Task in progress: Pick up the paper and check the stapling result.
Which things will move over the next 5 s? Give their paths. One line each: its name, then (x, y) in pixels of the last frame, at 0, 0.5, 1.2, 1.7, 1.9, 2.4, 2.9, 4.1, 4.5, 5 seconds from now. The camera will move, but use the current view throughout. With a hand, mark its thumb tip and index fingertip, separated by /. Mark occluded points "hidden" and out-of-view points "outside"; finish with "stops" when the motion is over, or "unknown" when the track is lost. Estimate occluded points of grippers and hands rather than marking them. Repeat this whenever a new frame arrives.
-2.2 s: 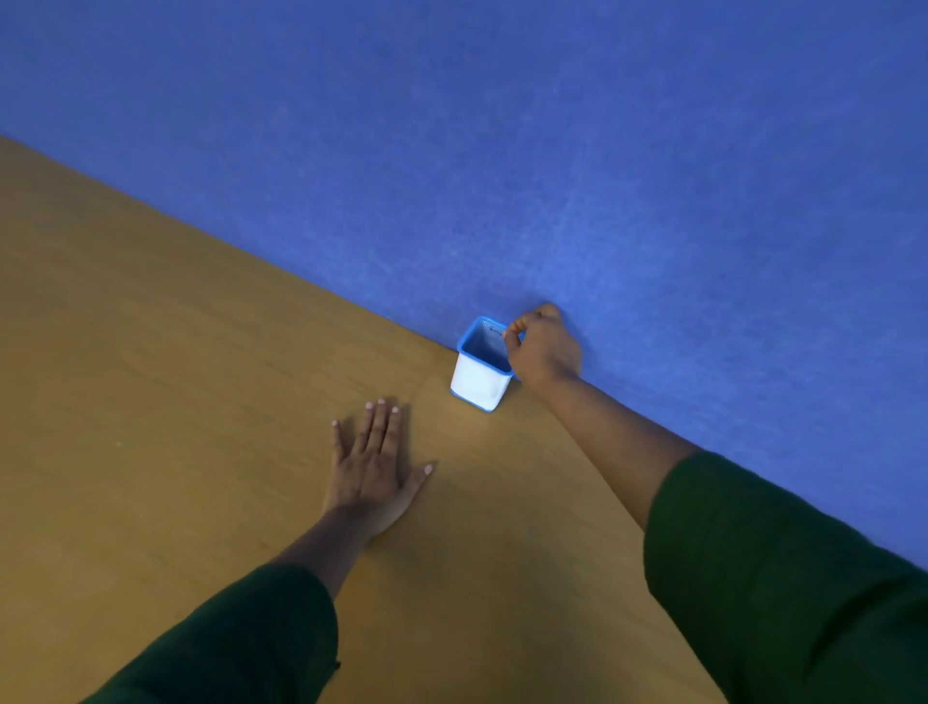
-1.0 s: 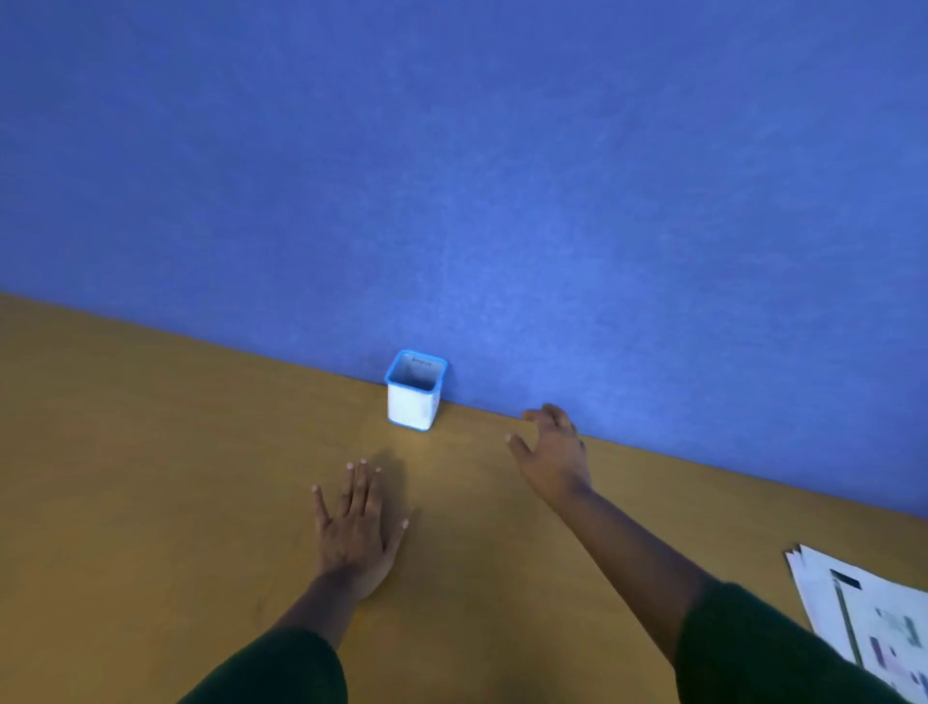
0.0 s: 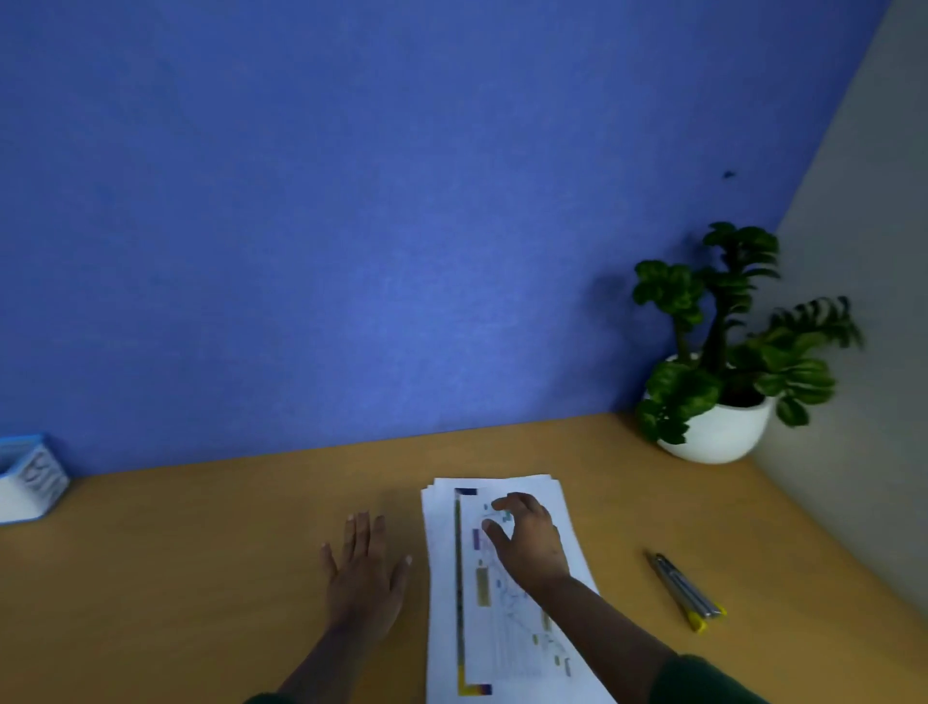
stack of printed papers: (510, 584) (510, 584) (514, 587) (515, 580) (518, 579) (510, 548) (465, 491) (469, 515) stops
left hand: (404, 550)/(376, 509) (467, 537)/(439, 499) (490, 566)/(430, 541) (477, 572)/(440, 565) (472, 573)/(453, 579) (475, 569)/(472, 560) (452, 537)/(442, 534) (361, 555)/(364, 526) (371, 553)/(376, 531) (403, 584)/(396, 574)
right hand: (487, 520)/(491, 507) (537, 524)/(541, 510) (548, 591)/(592, 570) (549, 597)/(579, 576) (549, 597)/(578, 580) (562, 581)/(598, 555) (515, 558)/(514, 544) (553, 533)/(548, 507) (554, 529)/(550, 505) (507, 553)/(527, 563)

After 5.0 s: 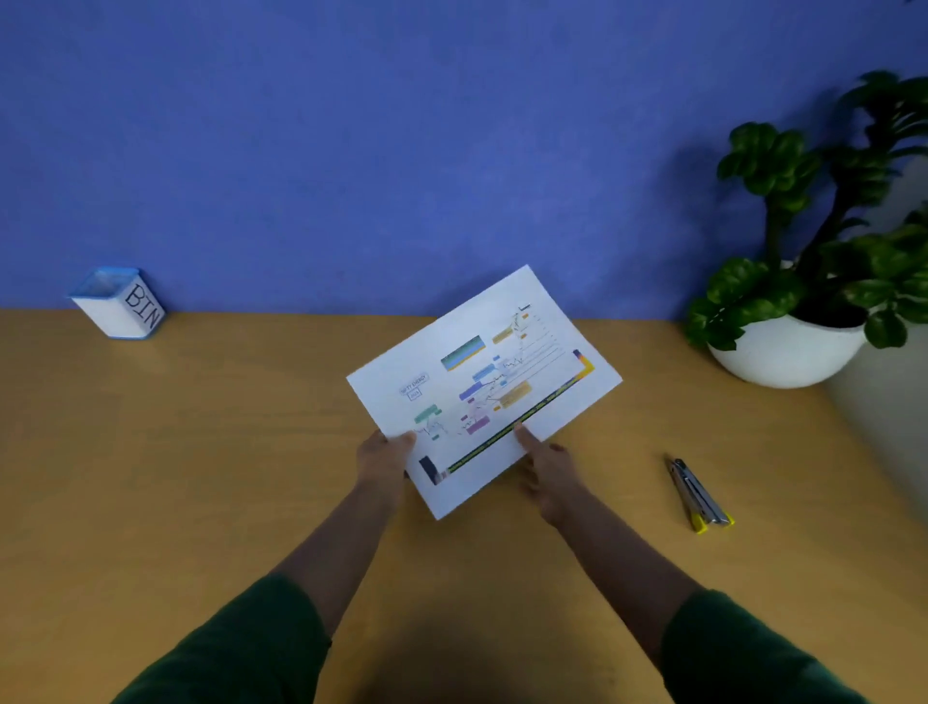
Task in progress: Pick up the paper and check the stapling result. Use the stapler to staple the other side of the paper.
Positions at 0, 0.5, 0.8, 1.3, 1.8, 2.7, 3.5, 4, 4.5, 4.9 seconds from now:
stack of printed papers: (484, 388) (495, 356) (487, 358) (477, 374) (487, 360) (488, 367) (522, 396) (515, 403) (518, 402) (508, 405)
metal stapler with yellow tips: (700, 495) (700, 495) (700, 495) (700, 495) (700, 495) (700, 495) (700, 495) (700, 495) (683, 486) (583, 454)
left hand: (414, 436)/(410, 427) (404, 402)/(407, 393) (421, 385)/(424, 365) (422, 406)/(426, 387) (422, 397)/(426, 381) (417, 383)/(427, 374) (479, 456)/(474, 445) (477, 470)/(466, 464) (487, 466)/(474, 458) (474, 472)/(464, 466)
right hand: (512, 427)/(535, 442) (522, 409)/(525, 403) (515, 407)/(514, 390) (520, 424)/(523, 402) (522, 427)/(526, 406) (518, 446)/(517, 440) (489, 457)/(499, 458) (646, 469)/(671, 461) (676, 495)/(703, 495) (571, 445)/(600, 428)

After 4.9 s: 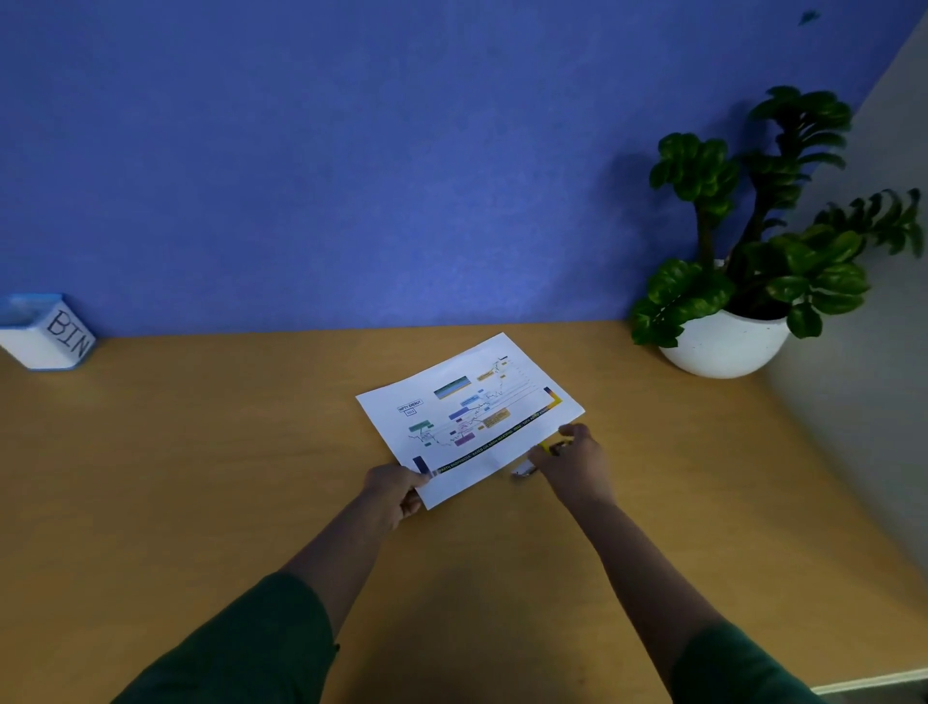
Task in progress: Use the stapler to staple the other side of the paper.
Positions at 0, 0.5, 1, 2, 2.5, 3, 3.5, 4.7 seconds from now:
metal stapler with yellow tips: (542, 457) (486, 488) (471, 501) (469, 543) (470, 552) (471, 538) (457, 536) (475, 530)
left hand: (438, 484)/(428, 479) (431, 493)/(423, 486) (427, 493)/(418, 491) (424, 507)/(419, 495) (432, 496)/(429, 490) (439, 499)/(433, 495) (443, 501)/(430, 489) (450, 499)/(440, 492)
right hand: (531, 449)/(559, 430) (500, 441)/(463, 455) (485, 446)/(445, 469) (441, 521)/(459, 517) (453, 503)/(455, 544) (447, 494)/(443, 529) (436, 493)/(431, 514) (453, 505)/(463, 528)

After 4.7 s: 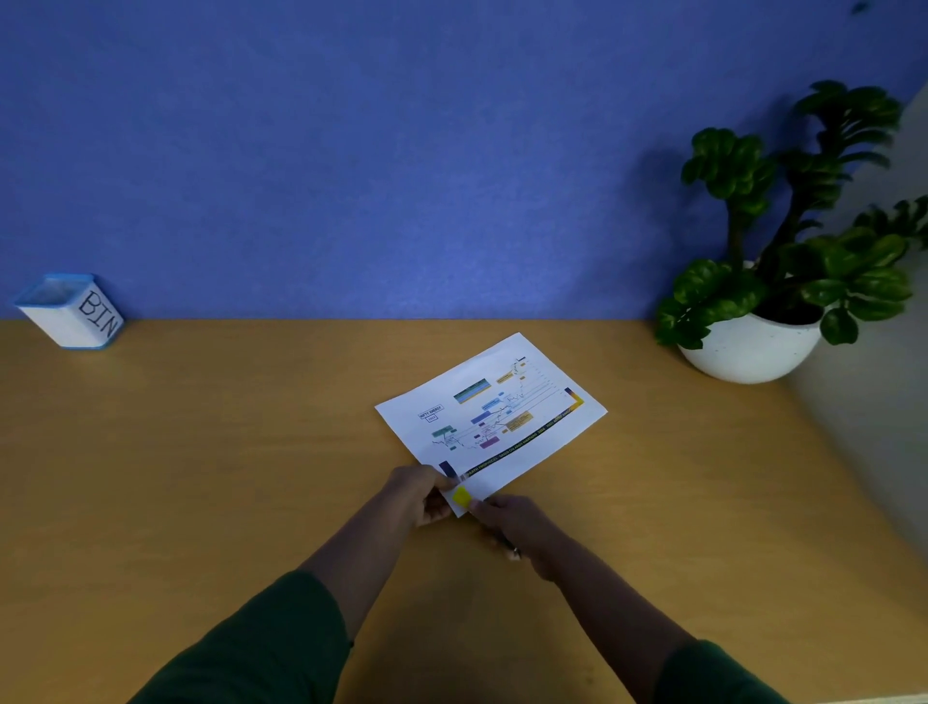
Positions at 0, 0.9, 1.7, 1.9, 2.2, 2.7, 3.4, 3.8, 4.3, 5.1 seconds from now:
metal stapler with yellow tips: (489, 524) (502, 494) (520, 484) (533, 486) (548, 504) (540, 513) (541, 478) (533, 534) (503, 522) (492, 512)
left hand: (463, 492)/(454, 484) (449, 482)/(442, 465) (449, 492)/(440, 477) (449, 490)/(443, 474) (450, 484)/(445, 471) (451, 480)/(446, 467) (456, 490)/(446, 474) (463, 483)/(454, 470) (465, 483)/(450, 477) (464, 479)/(456, 467)
right hand: (467, 498)/(475, 521) (499, 481)/(503, 498) (521, 458)/(500, 475) (521, 456)/(507, 478) (537, 465)/(520, 489) (527, 475)/(519, 480) (545, 470)/(532, 455) (534, 484)/(510, 514) (486, 477)/(479, 508) (474, 470)/(467, 492)

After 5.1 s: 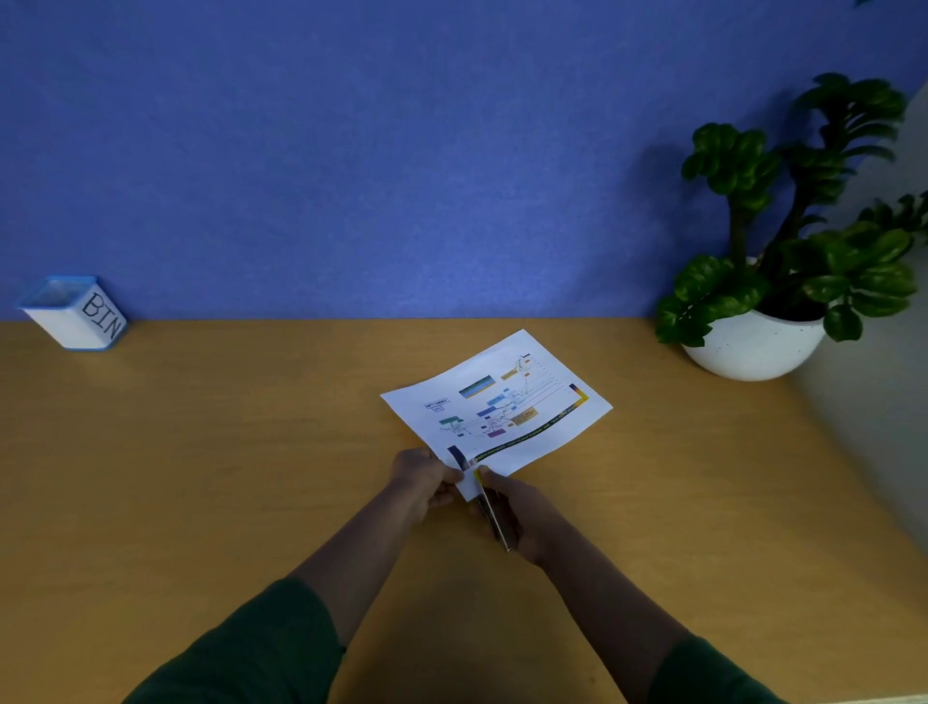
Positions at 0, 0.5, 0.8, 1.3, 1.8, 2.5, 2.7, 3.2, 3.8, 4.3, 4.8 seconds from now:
stack of printed papers: (497, 412) (491, 407) (480, 401) stops
metal stapler with yellow tips: (493, 511) (500, 492) (518, 488) (528, 488) (522, 461) (524, 439) (517, 433) (515, 454) (471, 462) (471, 450) (474, 451)
left hand: (464, 478)/(457, 466) (470, 479)/(458, 468) (457, 478)/(447, 466) (448, 483)/(419, 464) (514, 423)/(513, 426) (481, 412)/(476, 402) (467, 405)/(465, 393) (481, 390)/(488, 373) (496, 412)/(509, 442) (495, 417)/(484, 456) (492, 423)/(494, 451)
right hand: (474, 470)/(468, 491) (482, 483)/(498, 484) (511, 472)/(519, 486) (524, 462)/(520, 484) (515, 439)/(521, 461) (552, 421)/(560, 414) (537, 446)/(543, 443) (501, 415)/(481, 422) (486, 437)/(484, 432) (520, 414)/(508, 418) (522, 417)/(511, 424)

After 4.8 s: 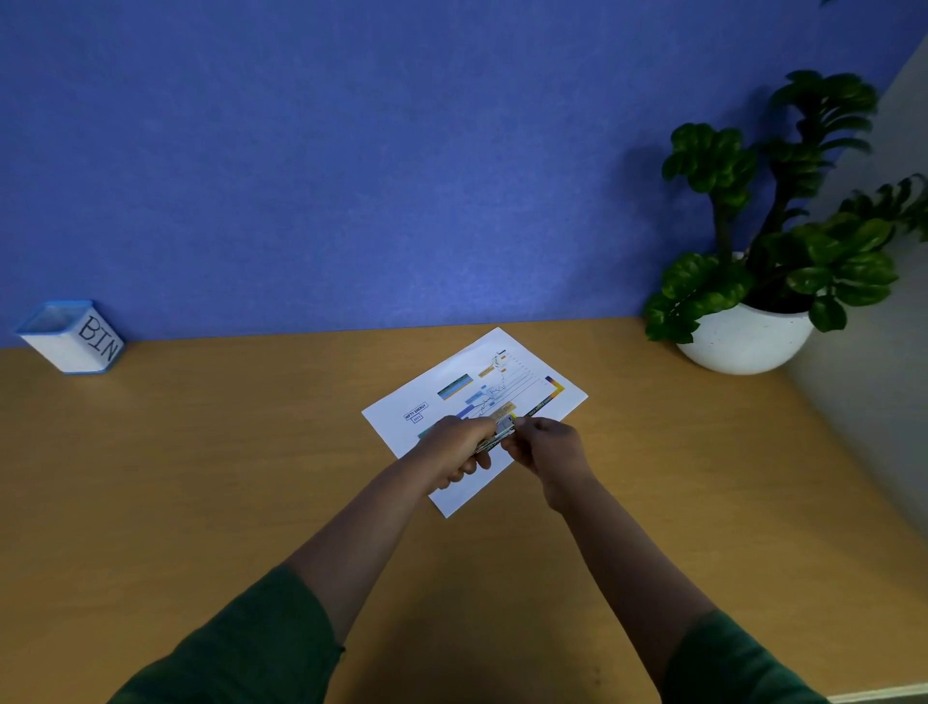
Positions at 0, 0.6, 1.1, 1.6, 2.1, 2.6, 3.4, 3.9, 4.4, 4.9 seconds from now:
metal stapler with yellow tips: (470, 457) (468, 467) (467, 471) (468, 471) stops
left hand: (487, 428)/(490, 456) (489, 435)/(502, 435) (491, 440)/(503, 455) (488, 439)/(501, 452) (495, 434)/(506, 451) (493, 442)/(509, 455) (495, 449)/(511, 461) (491, 444)/(511, 453) (485, 443)/(502, 453) (482, 448)/(497, 461)
right hand: (517, 421)/(506, 428) (514, 424)/(507, 423) (511, 424)/(503, 424) (501, 439)/(499, 423) (513, 421)/(506, 414) (506, 430)/(515, 411) (502, 442)/(512, 419) (517, 419)/(511, 417) (512, 421)/(513, 423) (494, 438)/(507, 430)

